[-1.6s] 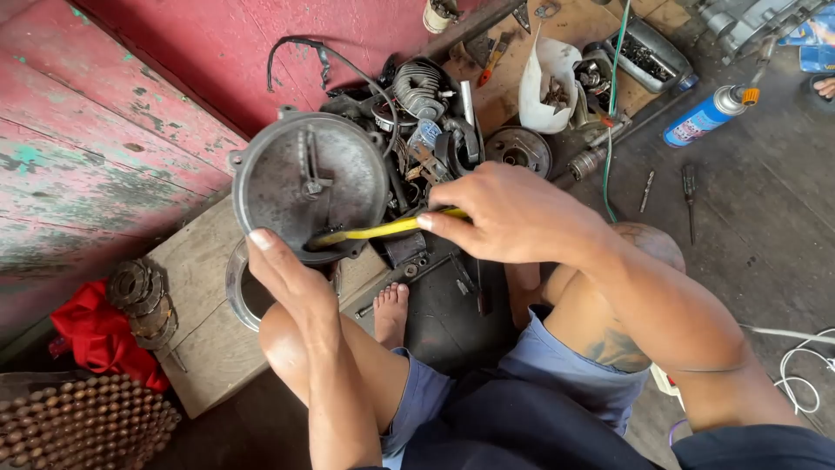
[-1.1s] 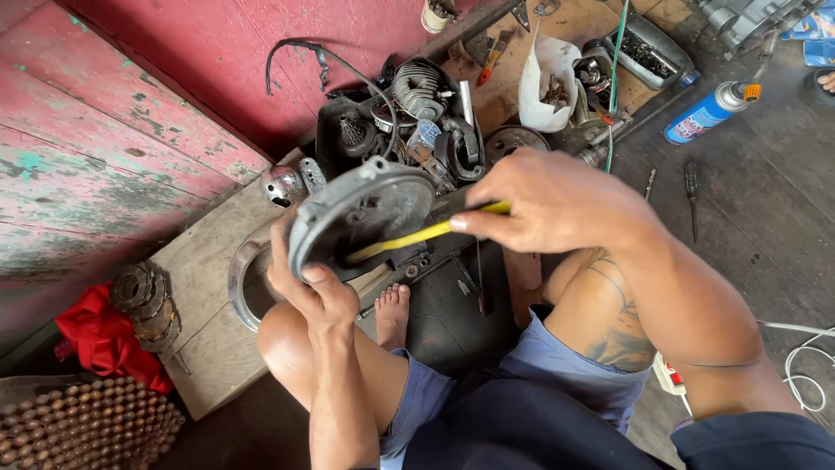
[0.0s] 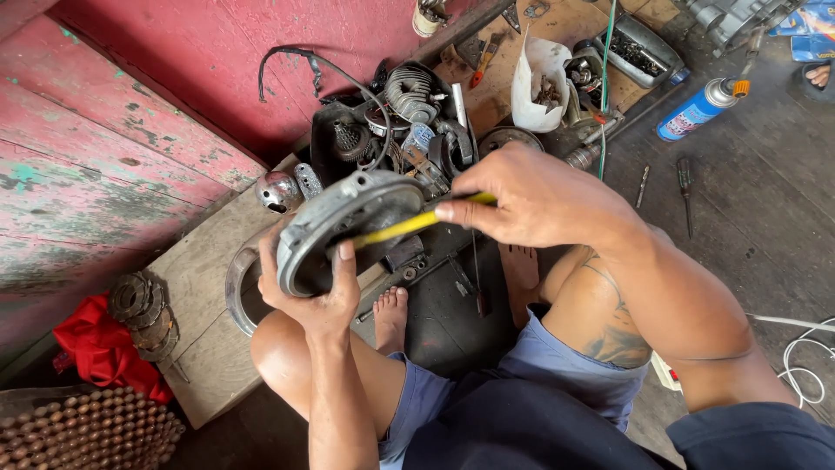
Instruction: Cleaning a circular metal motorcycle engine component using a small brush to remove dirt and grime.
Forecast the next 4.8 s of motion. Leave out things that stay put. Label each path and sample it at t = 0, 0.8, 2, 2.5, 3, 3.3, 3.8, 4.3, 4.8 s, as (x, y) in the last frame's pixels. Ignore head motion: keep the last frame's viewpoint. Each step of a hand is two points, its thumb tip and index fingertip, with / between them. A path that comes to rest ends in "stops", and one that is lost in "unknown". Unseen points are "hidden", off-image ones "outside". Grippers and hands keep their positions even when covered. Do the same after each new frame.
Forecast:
round metal engine cover: (350, 231) (366, 247) (351, 244) (339, 246) (333, 249) (327, 258) (330, 269) (358, 267) (341, 264)
yellow-handled wire brush: (407, 226) (438, 226) (425, 229) (412, 242) (399, 254) (415, 249) (430, 235) (425, 252) (410, 261)
left hand: (343, 241)/(301, 224) (347, 251)/(314, 236) (330, 270)/(292, 229) (311, 272)/(286, 234) (309, 277)/(276, 238) (316, 304)/(276, 248) (323, 332)/(271, 267) (330, 335)/(318, 244) (314, 330)/(281, 251)
right hand: (440, 198)/(471, 226) (460, 210)/(486, 232) (459, 213)/(507, 235) (446, 224)/(479, 251) (435, 241)/(484, 264) (448, 235)/(506, 251) (453, 224)/(519, 242) (451, 249)/(499, 266) (432, 257)/(497, 269)

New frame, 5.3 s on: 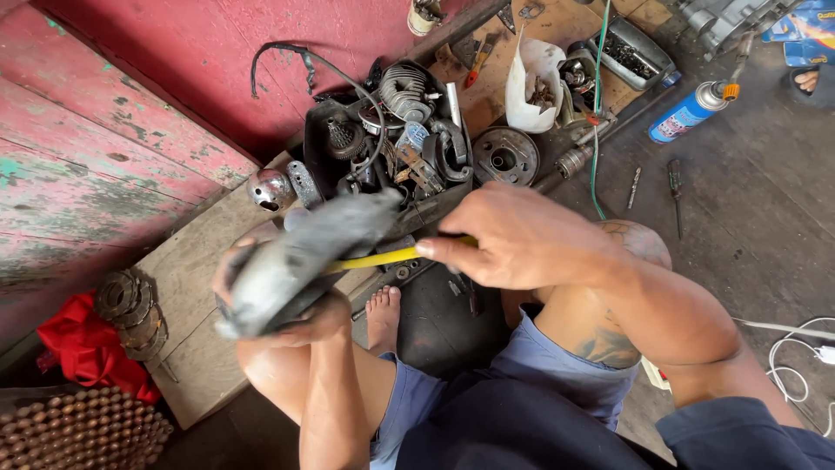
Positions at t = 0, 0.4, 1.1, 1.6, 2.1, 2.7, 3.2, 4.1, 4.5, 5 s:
round metal engine cover: (311, 265) (300, 229) (325, 240) (358, 228) (335, 225) (332, 218) (316, 208) (330, 211) (332, 218) (336, 218)
yellow-handled wire brush: (394, 256) (363, 268) (384, 259) (384, 264) (358, 276) (363, 272) (371, 265) (368, 270) (394, 250) (362, 282)
left hand: (257, 342)/(223, 290) (253, 307)/(209, 257) (255, 324)/(250, 248) (251, 314)/(248, 259) (256, 298)/(262, 241) (253, 286)/(259, 244) (245, 284)/(266, 227) (253, 289)/(251, 248) (266, 308)/(251, 270) (256, 303)/(271, 234)
right hand: (421, 248)/(470, 263) (406, 265)/(410, 250) (417, 270)/(389, 260) (418, 278)/(395, 265) (399, 283)/(370, 279) (400, 287)/(370, 274) (413, 273)/(376, 267) (413, 286)/(377, 274) (427, 266)/(413, 251) (393, 307)/(372, 289)

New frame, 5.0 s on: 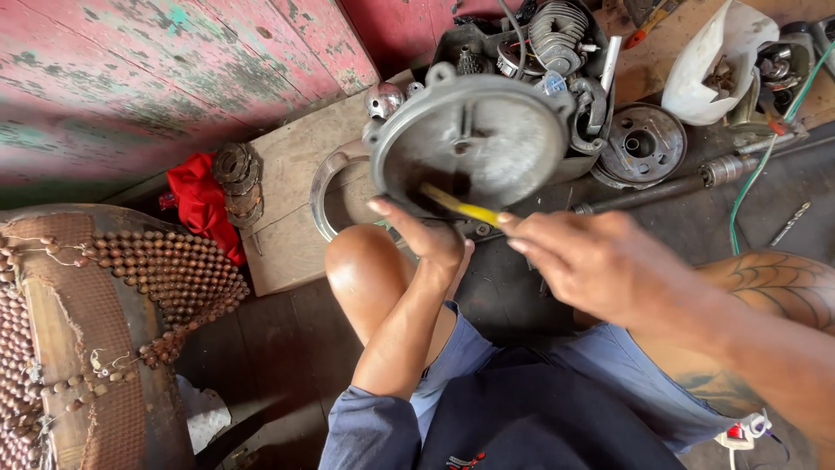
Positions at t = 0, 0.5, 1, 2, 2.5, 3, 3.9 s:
round metal engine cover: (470, 146) (466, 157) (450, 159) (496, 214) (510, 211) (508, 190) (479, 149)
yellow-handled wire brush: (493, 218) (479, 222) (504, 218) (514, 249) (530, 249) (537, 232) (473, 222)
left hand: (370, 206)/(398, 143) (377, 212)/(397, 155) (363, 217)/(376, 158) (391, 279)/(438, 156) (401, 271)/(447, 155) (398, 259)/(439, 145) (390, 214)/(404, 158)
right hand: (517, 255)/(502, 228) (506, 254)/(487, 229) (542, 252)/(511, 224) (568, 266)/(530, 247) (576, 262)/(530, 250) (599, 251)/(562, 241) (517, 248)/(488, 231)

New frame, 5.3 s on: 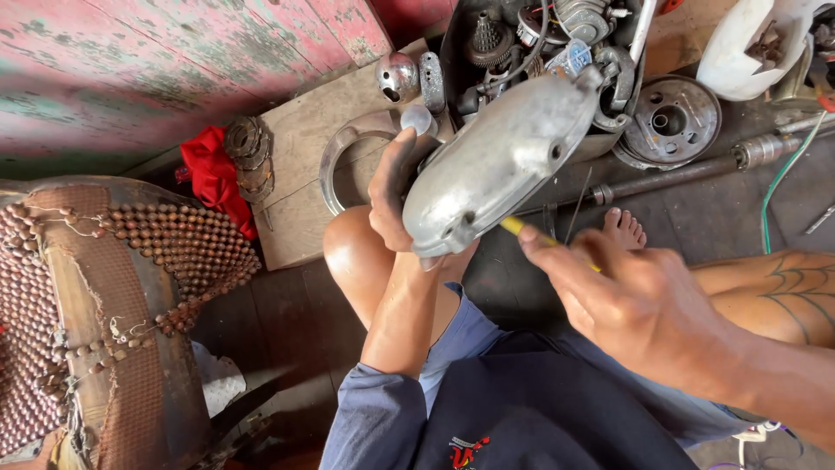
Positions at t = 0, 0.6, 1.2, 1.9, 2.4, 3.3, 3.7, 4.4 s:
round metal engine cover: (498, 163) (486, 110) (526, 107) (497, 113) (462, 111) (511, 126) (502, 132) (507, 126)
yellow-handled wire brush: (522, 230) (655, 133) (628, 47) (598, 55) (569, 144) (571, 163) (575, 148) (547, 172)
left hand: (467, 226)/(394, 151) (414, 176)/(429, 112) (454, 124)/(484, 170) (468, 167)/(475, 121) (463, 169)/(396, 92) (529, 184)/(479, 120) (517, 192)/(470, 142) (518, 183)/(477, 125)
right hand: (561, 257)/(526, 237) (645, 163)/(707, 79) (603, 76)/(660, 121) (572, 109)/(597, 116) (592, 160)/(595, 152) (591, 171)/(606, 176) (589, 164)/(611, 160) (559, 180)/(577, 195)

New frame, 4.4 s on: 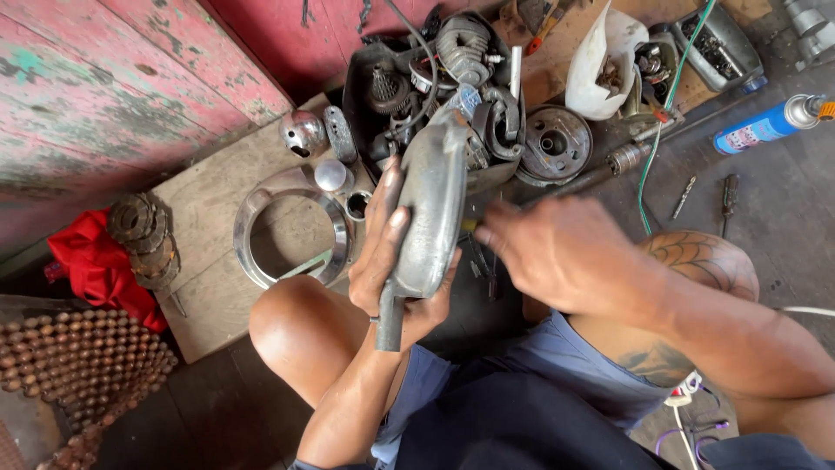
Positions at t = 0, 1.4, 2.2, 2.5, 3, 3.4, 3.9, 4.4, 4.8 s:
round metal engine cover: (432, 206) (400, 203) (404, 205) (403, 202) (400, 200) (400, 201) (399, 199) (396, 200) (408, 200)
yellow-handled wire brush: (472, 227) (466, 220) (477, 205) (455, 252) (475, 254) (486, 219) (488, 193) (483, 205) (463, 254)
left hand: (452, 256)/(403, 211) (423, 246)/(354, 199) (426, 249)/(360, 189) (414, 241)/(351, 179) (409, 239)/(346, 174) (414, 247)/(349, 180) (409, 252)/(342, 179) (409, 251)/(339, 181) (420, 250)/(351, 181)
right hand: (485, 234)/(503, 243) (501, 237)/(475, 219) (510, 233)/(494, 208) (500, 282)/(471, 258) (506, 273)/(477, 252) (523, 260)/(481, 219) (530, 238)/(499, 194) (527, 243)/(494, 203) (507, 282)/(473, 253)

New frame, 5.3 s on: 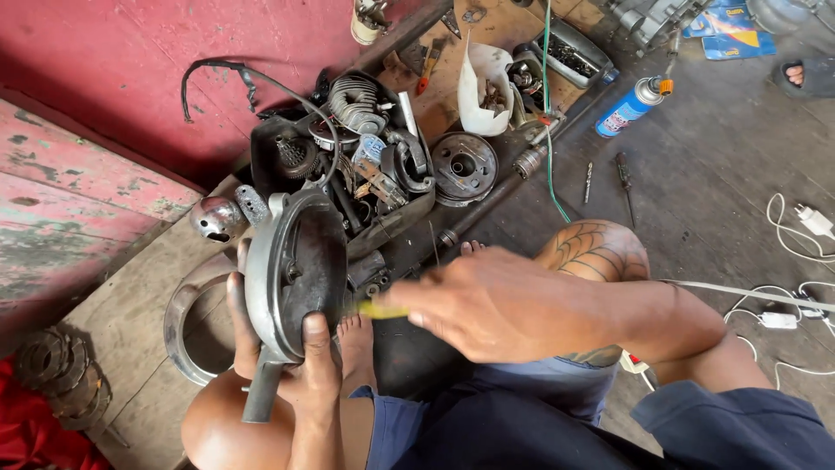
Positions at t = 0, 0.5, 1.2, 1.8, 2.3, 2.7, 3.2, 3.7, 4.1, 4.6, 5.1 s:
round metal engine cover: (296, 275) (297, 271) (291, 273) (285, 275) (300, 275) (293, 275) (298, 273) (288, 274) (298, 276) (281, 281) (278, 289)
yellow-handled wire brush: (381, 309) (371, 288) (375, 300) (383, 257) (382, 255) (371, 287) (370, 270) (367, 263) (366, 300) (363, 289) (371, 296)
left hand: (312, 318)/(229, 276) (313, 313)/(229, 273) (310, 310)/(227, 272) (307, 318)/(227, 271) (330, 310)/(257, 265) (320, 304)/(237, 264) (323, 299)/(242, 259) (310, 305)/(225, 264) (330, 304)/(247, 267) (299, 315)/(222, 266) (315, 339)/(232, 285)
right hand: (419, 318)/(397, 307) (436, 305)/(371, 278) (421, 315)/(392, 296) (414, 274)/(403, 259) (406, 269)/(404, 258) (417, 303)/(398, 298) (407, 283)/(396, 281) (405, 279)/(395, 274) (406, 305)/(389, 304) (409, 299)/(391, 297) (410, 312)/(402, 303)

